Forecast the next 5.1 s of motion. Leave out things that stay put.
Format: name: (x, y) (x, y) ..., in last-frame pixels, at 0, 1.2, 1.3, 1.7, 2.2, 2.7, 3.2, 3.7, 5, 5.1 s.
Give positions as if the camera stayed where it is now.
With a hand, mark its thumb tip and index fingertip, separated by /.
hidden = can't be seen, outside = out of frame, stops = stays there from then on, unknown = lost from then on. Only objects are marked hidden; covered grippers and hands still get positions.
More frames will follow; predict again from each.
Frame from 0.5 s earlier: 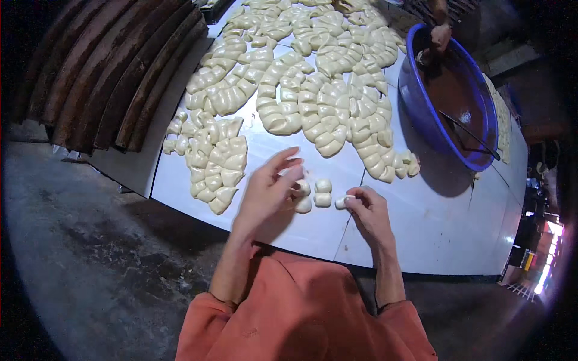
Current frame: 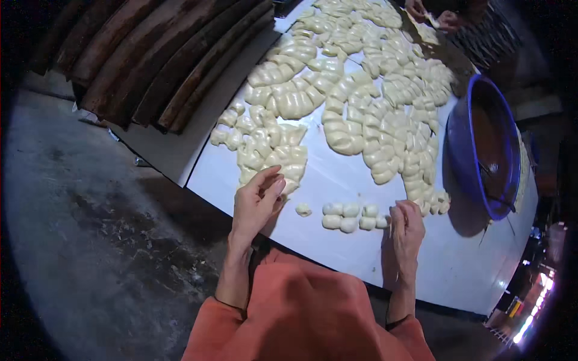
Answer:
pale dough piece for a filled bun: (294, 160) (309, 164) (344, 170) (383, 192) (435, 211) (489, 171) (490, 180) (427, 188) (401, 210) (397, 210)
left hand: (281, 181)/(279, 170) (301, 176)/(302, 159) (301, 174)/(303, 160) (367, 206)/(365, 170) (438, 226)/(437, 185) (430, 216)/(429, 189) (430, 219)/(427, 207) (410, 179)/(412, 181) (398, 199)/(397, 197) (393, 208)/(389, 200)
right hand: (397, 210)/(398, 204) (315, 170)/(324, 163) (341, 173)/(351, 165) (387, 198)/(391, 171) (424, 207)/(426, 194) (491, 165)/(488, 165) (489, 169)/(484, 172) (433, 194)/(434, 180) (394, 214)/(404, 198) (393, 218)/(400, 203)

